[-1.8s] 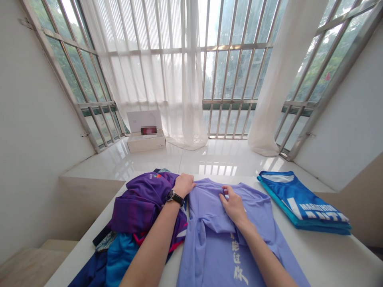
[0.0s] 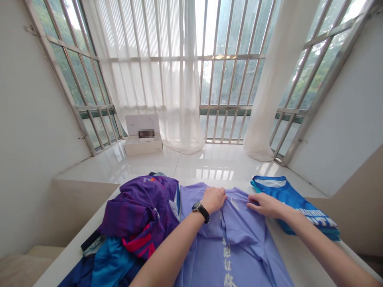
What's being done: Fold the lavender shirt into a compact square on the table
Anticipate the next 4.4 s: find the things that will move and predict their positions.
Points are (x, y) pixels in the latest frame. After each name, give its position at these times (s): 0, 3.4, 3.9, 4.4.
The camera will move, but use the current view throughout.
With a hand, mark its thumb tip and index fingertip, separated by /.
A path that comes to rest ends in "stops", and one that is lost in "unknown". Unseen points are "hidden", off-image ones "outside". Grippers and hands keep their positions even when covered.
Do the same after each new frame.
lavender long-sleeve shirt: (226, 243) hidden hidden outside

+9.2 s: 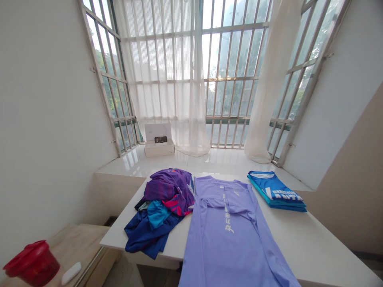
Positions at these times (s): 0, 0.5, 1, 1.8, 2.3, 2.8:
lavender long-sleeve shirt: hidden hidden (241, 254) (233, 240) (235, 239) (239, 253)

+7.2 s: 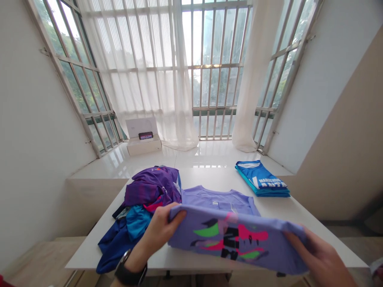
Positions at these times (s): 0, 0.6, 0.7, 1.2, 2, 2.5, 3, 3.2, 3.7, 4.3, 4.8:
lavender long-sleeve shirt: (227, 228) (221, 215) (221, 215) (221, 213) (210, 196) (209, 192) stops
left hand: (186, 209)/(185, 217) (190, 189)/(185, 192) (190, 189)/(186, 191) (205, 210)/(206, 199) (215, 213)/(214, 201) (215, 223)/(214, 199) (210, 220)/(210, 215) (208, 214)/(210, 213) (211, 222)/(210, 215) (210, 210)/(209, 209) (208, 207)/(207, 208)
right hand: (284, 232)/(277, 226) (244, 197)/(249, 203) (245, 196)/(249, 202) (228, 218)/(233, 205) (210, 194)/(211, 186) (214, 201)/(213, 194) (219, 205)/(216, 201) (222, 211)/(220, 208) (229, 204)/(227, 207) (223, 214)/(222, 211) (229, 214)/(229, 214)

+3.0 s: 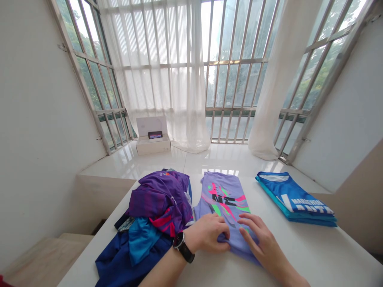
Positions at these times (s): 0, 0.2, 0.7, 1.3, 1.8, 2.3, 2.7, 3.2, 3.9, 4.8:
left hand: (228, 247)/(228, 240) (226, 238)/(228, 237) (230, 252)/(228, 240) (229, 234)/(227, 232) (226, 230)/(225, 231) (258, 264)/(254, 249) (254, 251)/(250, 244) (253, 254)/(252, 248) (199, 235)/(206, 226) (205, 246)/(203, 244)
right hand: (240, 229)/(236, 222) (245, 239)/(241, 232) (256, 231)/(251, 233) (246, 242)/(244, 237) (256, 245)/(254, 243) (262, 251)/(256, 248) (264, 253)/(258, 250) (259, 256)/(255, 259) (245, 263)/(238, 237) (219, 238)/(215, 242)

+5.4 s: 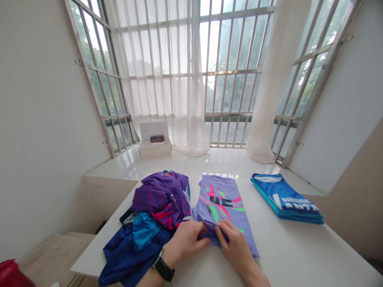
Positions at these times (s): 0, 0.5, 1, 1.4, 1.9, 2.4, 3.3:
lavender long-sleeve shirt: (223, 210) (223, 209) (224, 209) (223, 210) (225, 227) (224, 249) (222, 230)
left hand: (208, 241)/(208, 235) (206, 231)/(208, 233) (198, 232)/(202, 232) (202, 235)/(210, 220) (216, 284)/(218, 255) outside (201, 227)/(198, 231)
right hand: (217, 228)/(213, 228) (218, 228)/(213, 225) (214, 235)/(208, 234) (211, 241)/(206, 243) outside/(242, 265) unknown

